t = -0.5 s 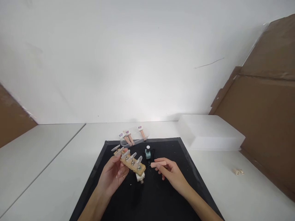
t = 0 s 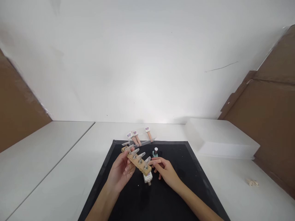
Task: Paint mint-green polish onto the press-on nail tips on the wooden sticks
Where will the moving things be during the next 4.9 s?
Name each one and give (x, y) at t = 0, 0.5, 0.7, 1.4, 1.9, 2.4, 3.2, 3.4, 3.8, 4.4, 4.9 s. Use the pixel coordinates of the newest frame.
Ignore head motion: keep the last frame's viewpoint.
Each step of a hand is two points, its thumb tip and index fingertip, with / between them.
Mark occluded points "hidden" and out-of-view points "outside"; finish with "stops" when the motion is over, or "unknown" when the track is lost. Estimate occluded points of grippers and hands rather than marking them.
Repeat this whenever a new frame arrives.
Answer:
wooden nail stand with clear tips: (137, 161) (139, 161) (140, 159) (145, 157) (150, 167) (154, 172) (156, 176) (152, 171) (136, 155) (137, 156) (138, 157)
pink-handled nail polish brush: (153, 162) (154, 162) (155, 161) (164, 156) (170, 152) (174, 157) (172, 163) (173, 159) (165, 173) (164, 188) (163, 187)
left hand: (131, 150)/(134, 149) (132, 150)/(135, 149) (134, 149)/(136, 148) (139, 155)/(140, 152) (148, 163)/(146, 155) (154, 164)/(153, 165) (157, 170)/(157, 169) (152, 164)/(151, 164) (132, 153)/(134, 148) (135, 154)/(135, 150) (136, 154)/(135, 150)
right hand: (152, 162)/(149, 161) (152, 163)/(149, 164) (153, 160)/(151, 165) (165, 153)/(160, 157) (172, 149)/(167, 152) (178, 154)/(171, 154) (173, 161)/(169, 164) (174, 157)/(171, 160) (162, 174)/(166, 176) (162, 188)/(170, 188) (160, 186)/(167, 188)

